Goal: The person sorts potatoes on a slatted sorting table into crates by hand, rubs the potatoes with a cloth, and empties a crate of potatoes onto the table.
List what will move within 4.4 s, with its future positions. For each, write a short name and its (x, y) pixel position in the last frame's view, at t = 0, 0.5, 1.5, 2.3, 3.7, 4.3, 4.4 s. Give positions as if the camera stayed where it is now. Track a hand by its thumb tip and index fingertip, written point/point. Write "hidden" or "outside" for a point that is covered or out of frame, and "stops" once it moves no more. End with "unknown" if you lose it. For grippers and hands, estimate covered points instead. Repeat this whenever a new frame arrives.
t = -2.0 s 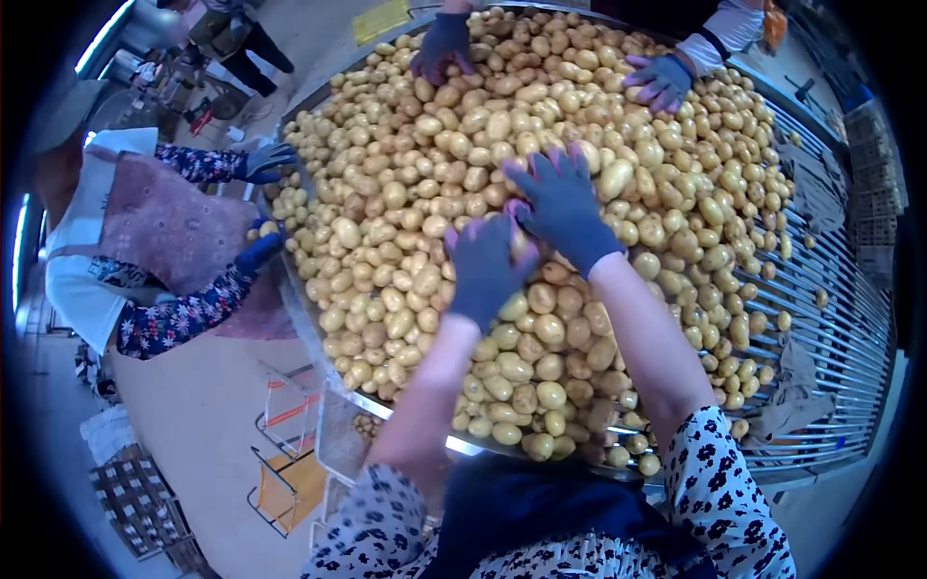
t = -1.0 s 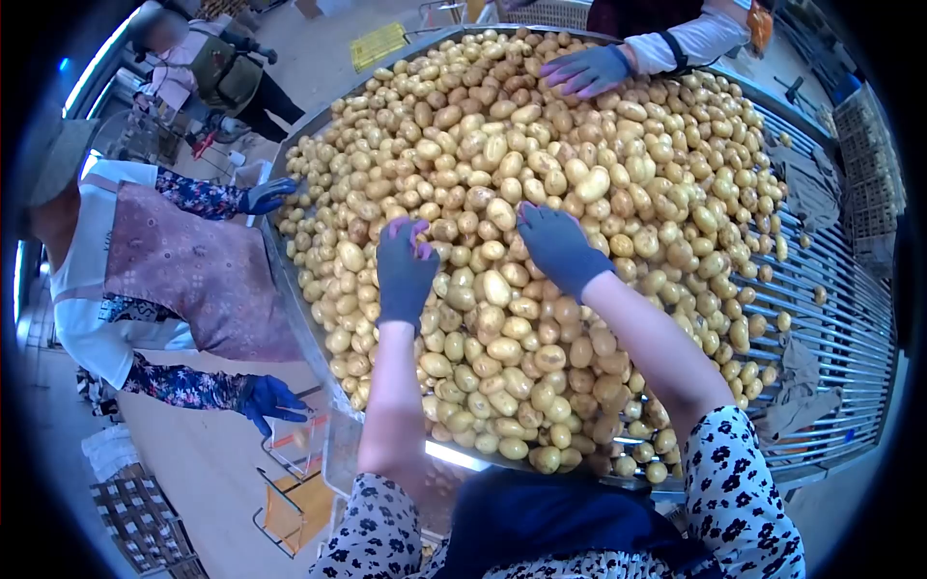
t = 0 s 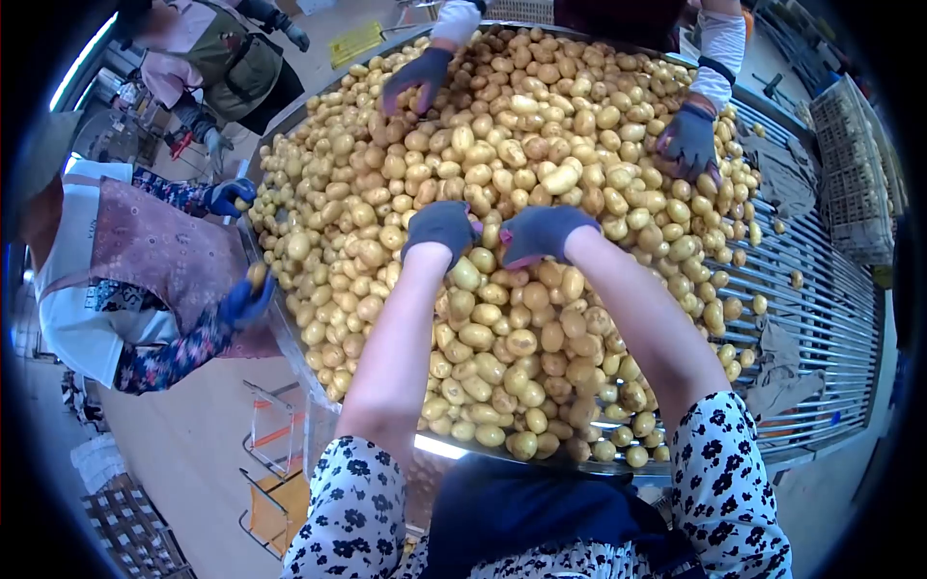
left hand: (477, 223)/(466, 211) (467, 227)/(454, 218) (339, 474)/(360, 452) (460, 374)/(446, 354) (332, 544)/(331, 528) (521, 379)/(523, 359) (508, 359)/(510, 343)
right hand: (521, 267)/(518, 252) (515, 276)/(514, 249) (424, 401)/(405, 383) (512, 256)/(510, 251) (472, 413)/(453, 392) (606, 391)/(595, 374) (622, 372)/(615, 353)

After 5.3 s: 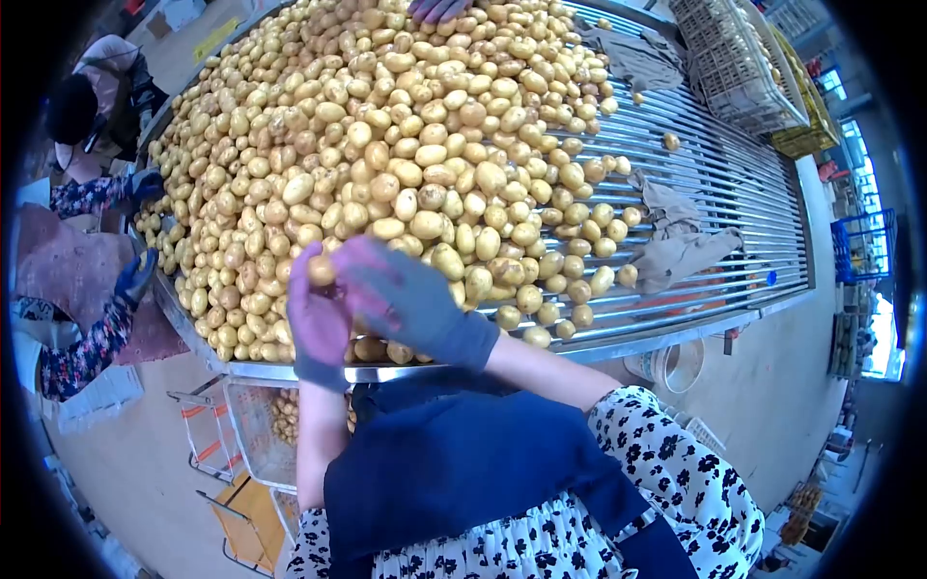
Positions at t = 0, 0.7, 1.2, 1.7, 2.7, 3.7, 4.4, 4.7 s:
left hand: (314, 267)/(323, 246) (350, 359)/(340, 341) (411, 303)/(411, 280) (256, 372)/(273, 358) (296, 174)/(288, 161) (267, 487)/(267, 474) (236, 218)/(216, 215) (202, 359)/(188, 355)
right hand: (354, 302)/(342, 257) (497, 282)/(485, 264) (469, 328)/(462, 320) (321, 371)/(295, 340) (327, 132)/(319, 127) (350, 319)/(328, 304) (410, 247)/(399, 230) (411, 246)/(398, 230)

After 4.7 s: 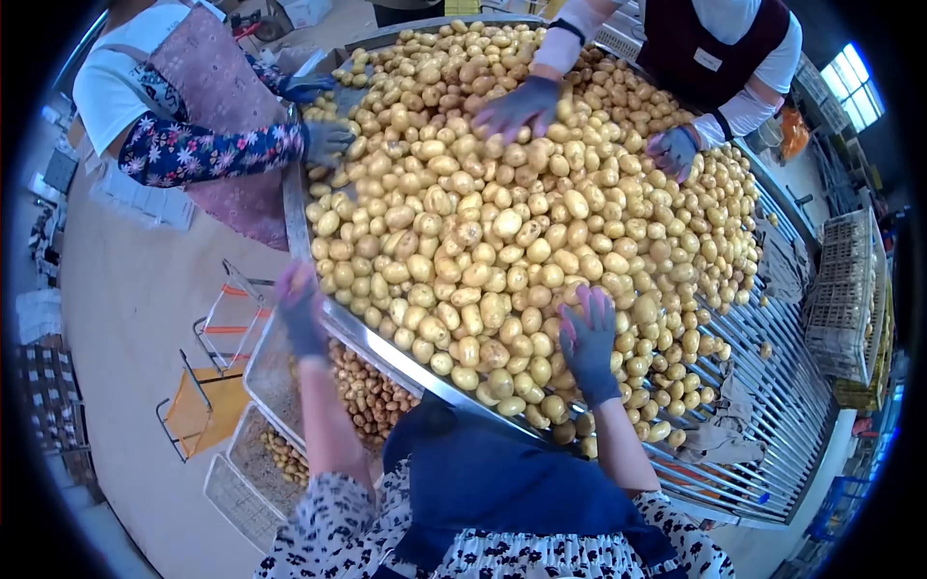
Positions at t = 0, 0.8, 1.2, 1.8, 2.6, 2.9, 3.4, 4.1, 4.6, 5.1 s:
round yellow potato: hidden hidden hidden (615, 285) (633, 307) (534, 313) (328, 405) hidden hidden hidden
handful of yellow potatoes: hidden hidden hidden hidden hidden (477, 326) (325, 388) hidden hidden hidden
left hand: (311, 280)/(299, 267) (423, 290)/(418, 273) (455, 266)/(456, 254) (543, 198)/(547, 185) (568, 207)/(561, 207) (470, 307)/(495, 298) (340, 401)/(320, 378) (527, 393)/(535, 379) (604, 441)/(609, 427) (659, 407)/(661, 393)
right hand: (565, 325)/(564, 307) (510, 176)/(502, 164) (515, 209)/(515, 211) (622, 288)/(621, 266) (623, 313)/(635, 294) (523, 338)/(543, 298) (540, 364)/(543, 341) (713, 438)/(716, 439) (680, 412)/(679, 397) (643, 425)/(642, 421)

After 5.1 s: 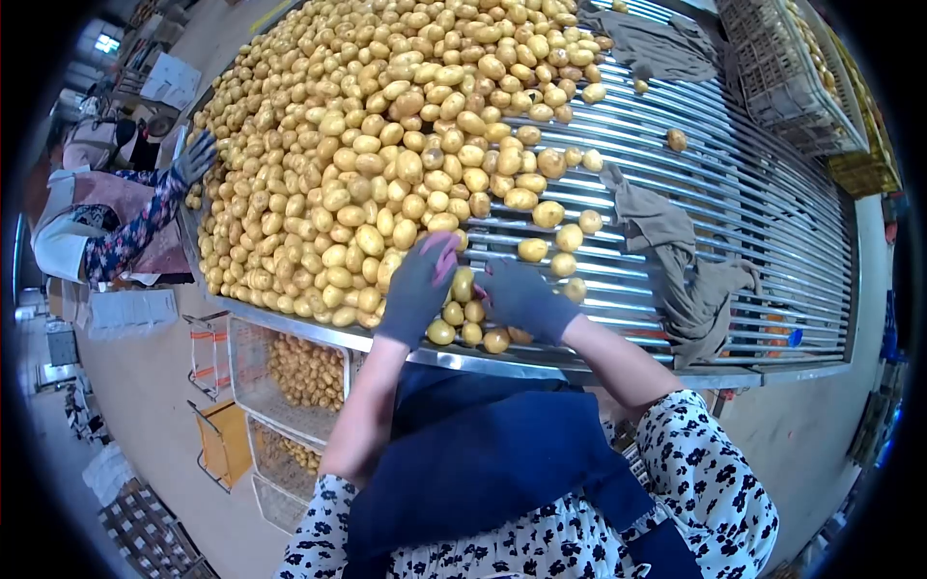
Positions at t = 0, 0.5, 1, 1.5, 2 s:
pair of blemished potatoes: hidden hidden (457, 196) (421, 207) (431, 232)
left hand: (456, 257)/(456, 240) (480, 213)/(469, 198) (469, 200)/(471, 195) (393, 198)/(417, 194) (415, 220)/(433, 218)
right hand: (483, 288)/(485, 284) (498, 197)/(496, 191) (547, 176)/(540, 168) (465, 108)/(469, 95) (481, 126)/(489, 115)

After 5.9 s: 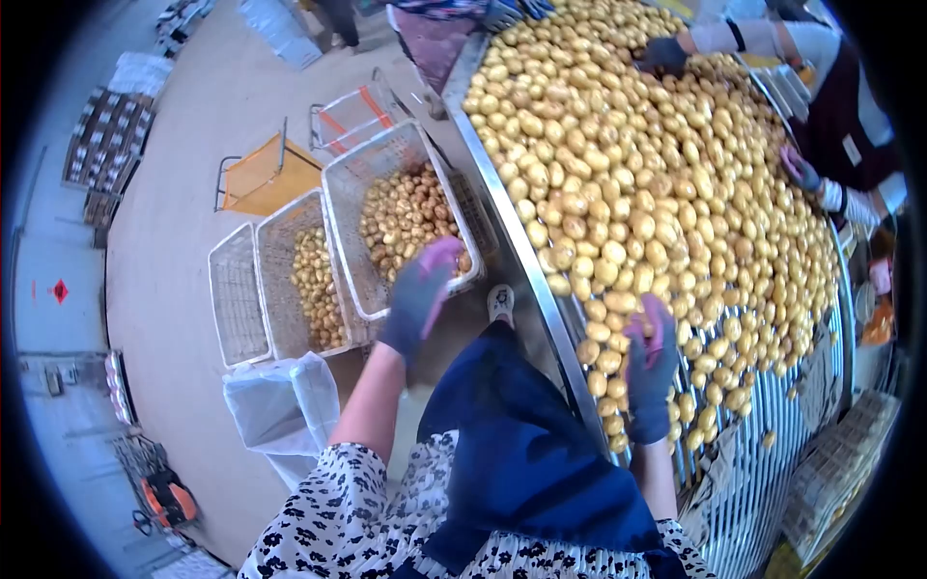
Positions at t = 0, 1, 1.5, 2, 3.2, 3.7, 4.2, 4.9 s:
grey-brown cloth: (717, 499) (701, 496) (741, 497) (734, 322) (884, 329) (721, 216) (697, 196) (731, 149)
left hand: (456, 263)/(457, 247) (621, 256)/(641, 236) (662, 303)/(670, 299) (541, 102)/(567, 106) (572, 51)/(584, 32) outside (633, 197)/(644, 175) (683, 146)/(688, 122)
right hand: (628, 327)/(642, 302) (692, 470)/(700, 475) (767, 474)/(766, 470) (674, 293)/(681, 270) unknown

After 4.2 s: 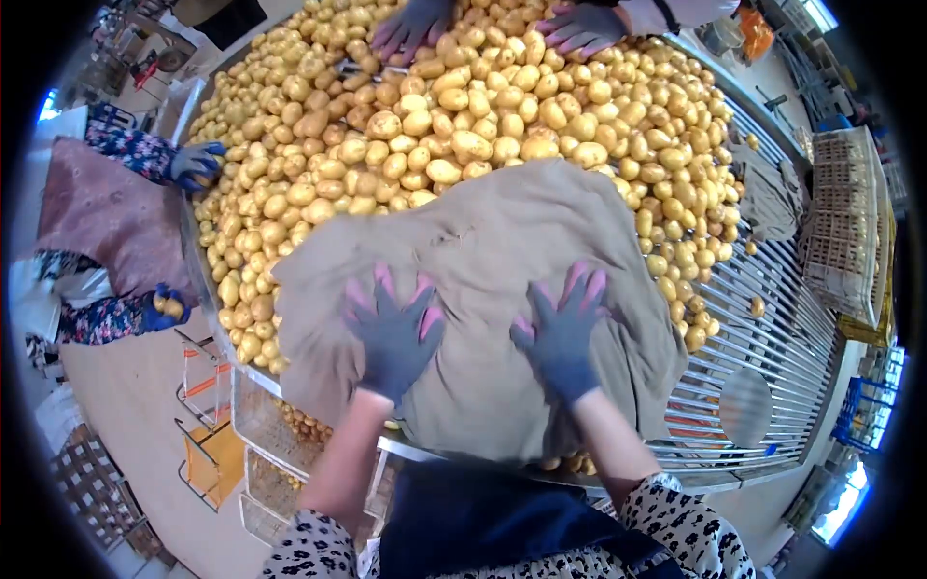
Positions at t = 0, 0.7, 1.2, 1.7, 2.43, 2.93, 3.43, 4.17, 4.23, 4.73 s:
grey-brown cloth: (478, 304) (475, 150) (518, 213) (699, 362) (624, 338) (635, 321) (645, 303) (507, 226) (515, 213) (658, 227)
left hand: (426, 315)/(415, 278) (430, 169)/(411, 135) (424, 282)/(417, 248) (456, 386)/(446, 368) (581, 370)/(567, 325) unknown
right hand: (516, 319)/(536, 278) (503, 169)/(511, 131) (602, 250)/(609, 245) (834, 354)/(845, 328) (647, 299)/(671, 262) unknown

